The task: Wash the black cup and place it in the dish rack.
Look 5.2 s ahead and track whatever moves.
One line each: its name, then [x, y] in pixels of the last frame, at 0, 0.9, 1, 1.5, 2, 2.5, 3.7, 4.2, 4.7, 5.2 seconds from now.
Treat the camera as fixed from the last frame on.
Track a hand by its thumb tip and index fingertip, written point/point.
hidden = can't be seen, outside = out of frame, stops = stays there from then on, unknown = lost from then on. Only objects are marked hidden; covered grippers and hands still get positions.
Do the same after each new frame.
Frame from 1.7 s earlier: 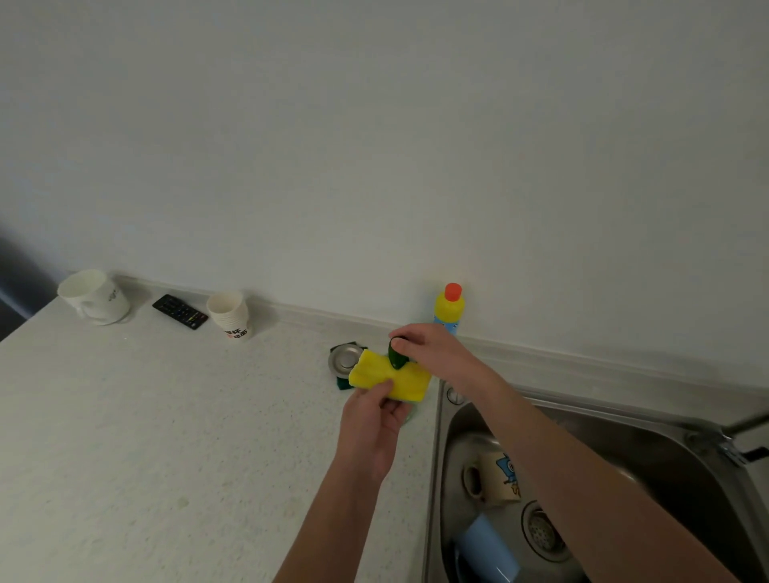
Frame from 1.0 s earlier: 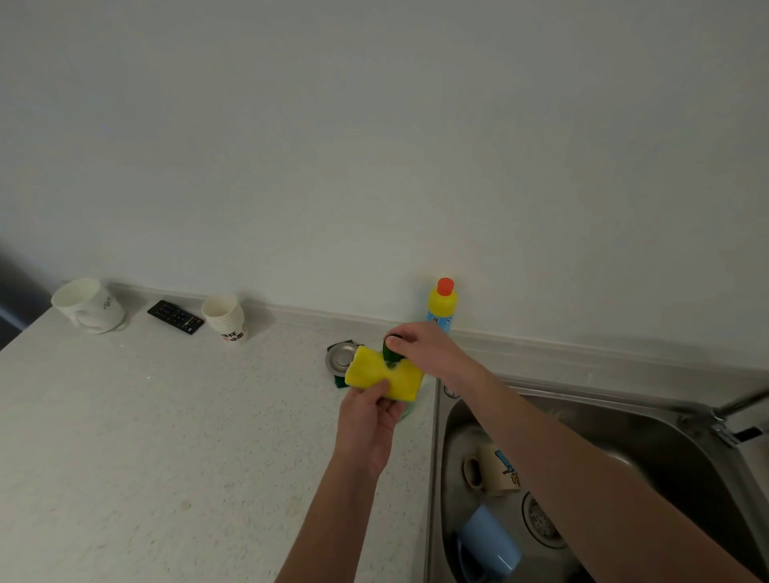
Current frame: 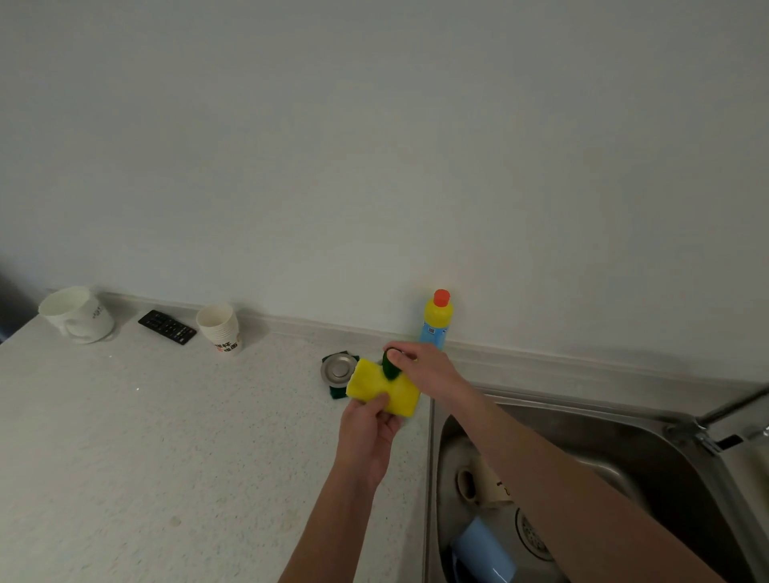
yellow sponge: [383, 388] [487, 460] [527, 484] [683, 564] outside outside [700, 565] [692, 572] outside outside
black cup: hidden outside outside outside outside outside [645, 532] [646, 521] [647, 531] [631, 544]
left hand: [386, 393]/[383, 374] [487, 465]/[484, 449] [530, 492]/[527, 483] [617, 569]/[617, 574] outside outside [674, 575]/[666, 571] [664, 573]/[660, 567] [666, 577]/[643, 560] outside/[607, 569]
right hand: [391, 350]/[381, 352] [485, 445]/[479, 440] [524, 479]/[522, 472] [680, 554]/[677, 539] outside outside/[649, 580] [697, 578]/[673, 554] outside/[654, 567] outside outside

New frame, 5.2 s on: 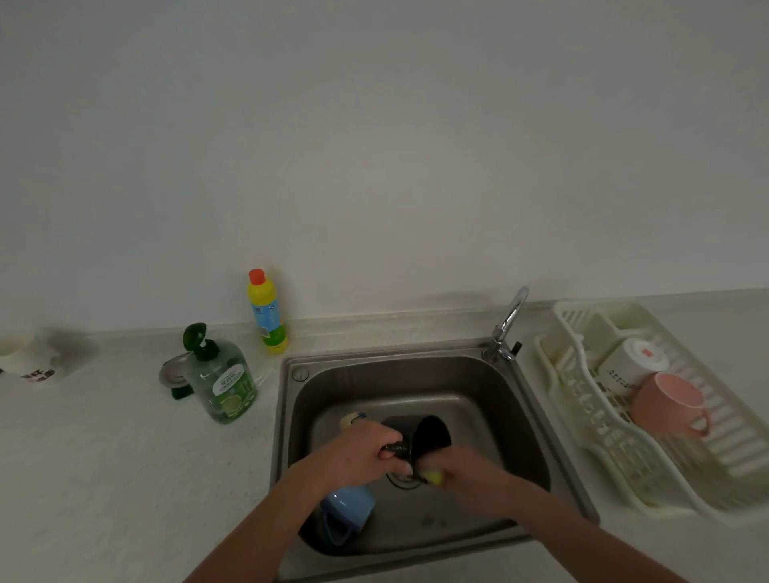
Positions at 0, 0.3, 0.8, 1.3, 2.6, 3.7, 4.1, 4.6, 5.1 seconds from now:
yellow sponge: [431, 476] [427, 434] [453, 450] [444, 450] [437, 451] [427, 462] [433, 447] [431, 439] [420, 451]
black cup: [417, 439] [414, 424] [421, 425] [417, 425] [420, 433] [406, 429] [406, 421] [409, 419] [400, 424]
left hand: [406, 467]/[383, 460] [416, 455]/[391, 453] [432, 456]/[408, 458] [427, 459]/[406, 463] [425, 463]/[411, 466] [409, 457]/[393, 463] [414, 452]/[400, 456] [416, 452]/[406, 458] [408, 453]/[395, 460]
right hand: [429, 485]/[413, 482] [419, 441]/[405, 441] [433, 446]/[425, 450] [427, 453]/[416, 456] [419, 451]/[410, 453] [433, 457]/[420, 461] [413, 450]/[404, 446] [426, 449]/[410, 446] [421, 464]/[416, 465]

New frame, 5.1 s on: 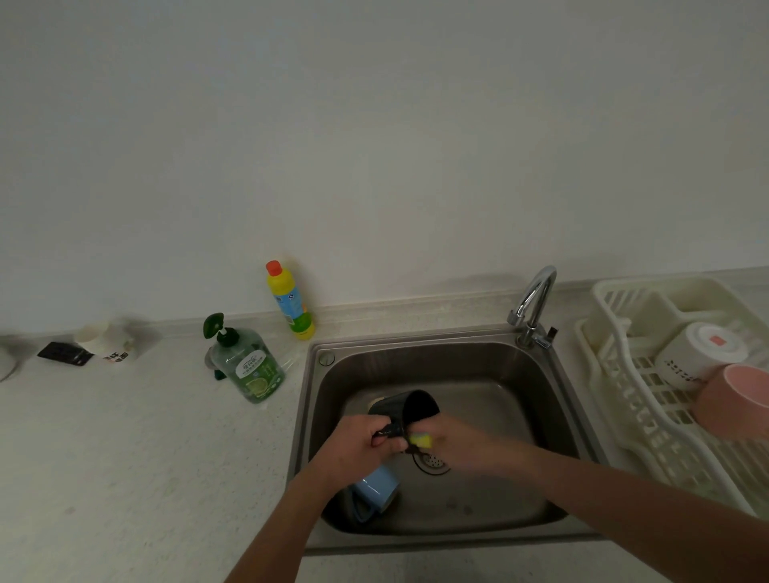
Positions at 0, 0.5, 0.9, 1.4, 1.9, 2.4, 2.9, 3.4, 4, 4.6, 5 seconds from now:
yellow sponge: [421, 441] [446, 456] [441, 433] [444, 437] [442, 435] [436, 432] [432, 433] [440, 440] [440, 438] [439, 436] [445, 443]
black cup: [404, 412] [421, 415] [428, 407] [422, 405] [422, 406] [416, 403] [420, 407] [420, 402] [421, 412] stops
left hand: [403, 442]/[390, 449] [421, 446]/[403, 452] [427, 439]/[403, 441] [423, 435]/[402, 438] [424, 437]/[408, 445] [418, 436]/[398, 441] [417, 440]/[396, 444] [418, 433]/[399, 436] [419, 439]/[409, 445] [422, 431]/[409, 435] [423, 438]/[410, 443]
right hand: [420, 454]/[417, 454] [450, 451]/[435, 455] [444, 445]/[435, 457] [424, 428]/[408, 424] [427, 437]/[411, 434] [422, 433]/[408, 424] [444, 443]/[426, 446] [446, 434]/[422, 428] [465, 440]/[440, 434] [439, 435]/[423, 432] [459, 445]/[437, 436]

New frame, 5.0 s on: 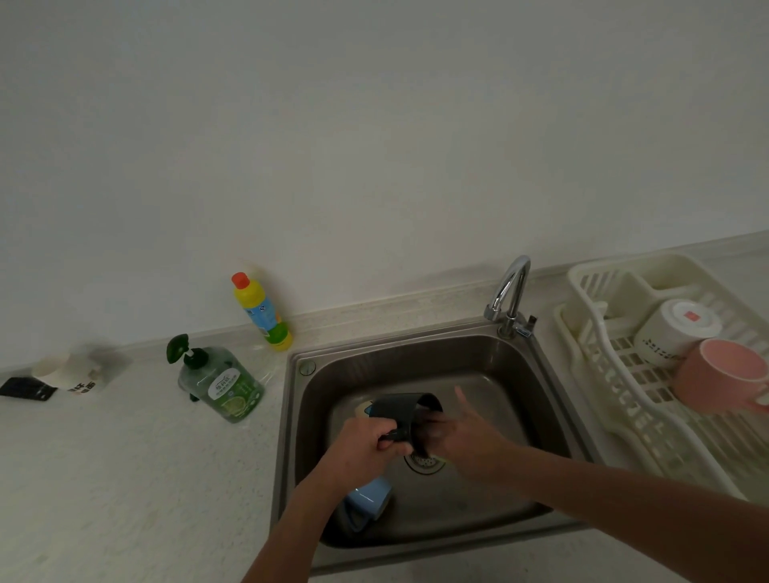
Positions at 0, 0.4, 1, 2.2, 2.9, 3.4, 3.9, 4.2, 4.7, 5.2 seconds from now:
yellow sponge: [430, 447] [437, 454] [427, 425] [425, 420] hidden hidden [429, 458] [421, 425] [417, 426] [417, 437]
right hand: [444, 449]/[422, 440] [430, 436]/[418, 438] [422, 438]/[411, 428] [417, 421]/[403, 410] [440, 443]/[422, 440] [449, 442]/[425, 436] [442, 453]/[415, 435] [410, 426]/[396, 420] [408, 426]/[396, 416] [407, 437]/[394, 432]

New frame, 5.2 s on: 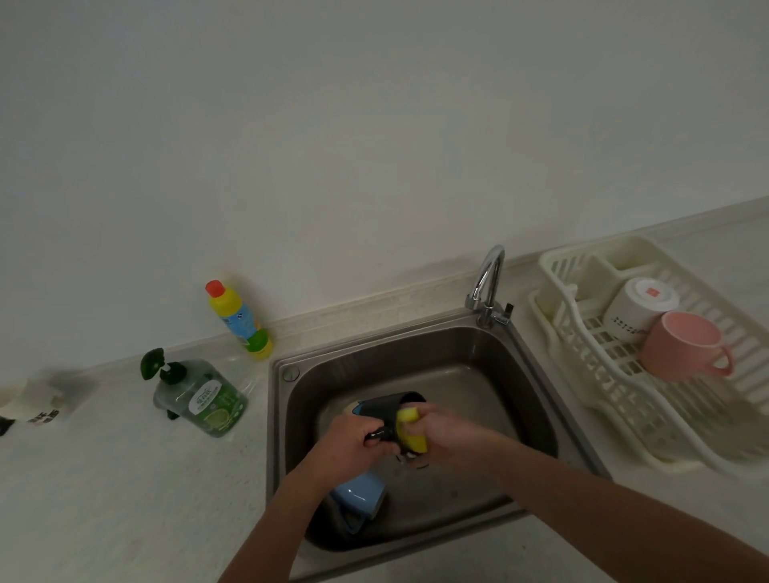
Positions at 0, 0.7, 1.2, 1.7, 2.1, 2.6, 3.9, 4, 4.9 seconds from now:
yellow sponge: [410, 430] [423, 459] [426, 455] [432, 458] [415, 442] [416, 421] [424, 374] [419, 369] [366, 375]
black cup: [389, 414] [397, 416] [398, 413] [406, 416] [384, 411] [381, 403] [426, 396] [415, 395] [361, 393]
left hand: [396, 448]/[382, 453] [398, 448]/[376, 453] [401, 446]/[375, 450] [406, 450]/[383, 453] [390, 443]/[370, 448] [389, 437]/[367, 441] [410, 389]/[409, 401] [394, 386]/[386, 375] [349, 399]/[356, 393]
right hand: [400, 431]/[387, 427] [424, 452]/[404, 441] [428, 445]/[405, 428] [437, 436]/[417, 438] [421, 449]/[400, 441] [415, 416]/[409, 408] [434, 402]/[410, 357] [428, 410]/[405, 356] [355, 412]/[343, 363]

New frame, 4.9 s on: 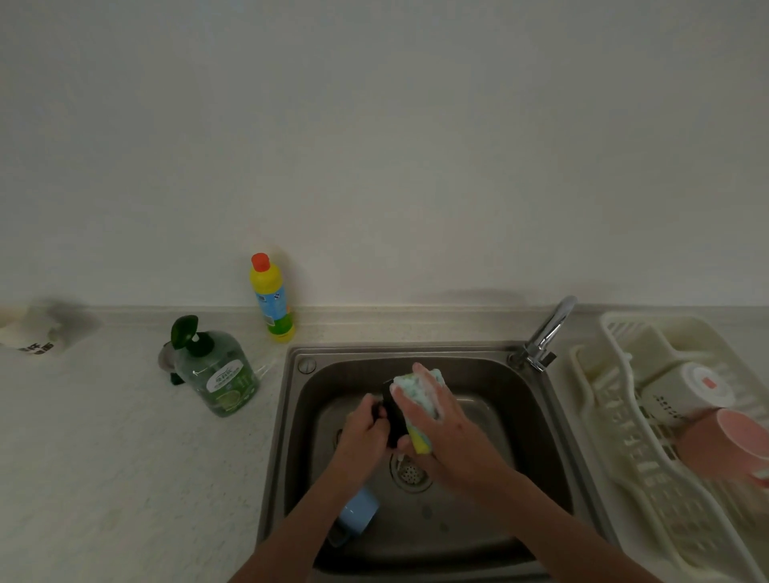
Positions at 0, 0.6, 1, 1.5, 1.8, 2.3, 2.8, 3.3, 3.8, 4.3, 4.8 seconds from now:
yellow sponge: [418, 405] [432, 413] [468, 413] [485, 417] [472, 389] [471, 403] [481, 400] [472, 411] [468, 407] [457, 415] [463, 425]
black cup: [398, 417] [404, 433] [426, 424] [428, 410] [436, 418] [424, 409] [433, 409] [428, 418] [424, 416] [422, 426] [422, 430]
left hand: [383, 420]/[393, 416] [394, 431]/[402, 427] [403, 432]/[410, 422] [401, 419]/[409, 413] [408, 427]/[415, 422] [397, 424]/[404, 417] [407, 421]/[412, 415] [405, 428]/[411, 419] [404, 429]/[412, 417] [411, 434]/[416, 424] [402, 440]/[408, 430]
right hand: [398, 443]/[396, 386] [417, 450]/[402, 397] [452, 427]/[446, 384] [472, 442]/[461, 386] [459, 413]/[447, 371] [460, 410]/[453, 378] [467, 415]/[463, 373] [459, 432]/[449, 386] [456, 429]/[449, 387] [450, 439]/[435, 395] [452, 443]/[442, 399]

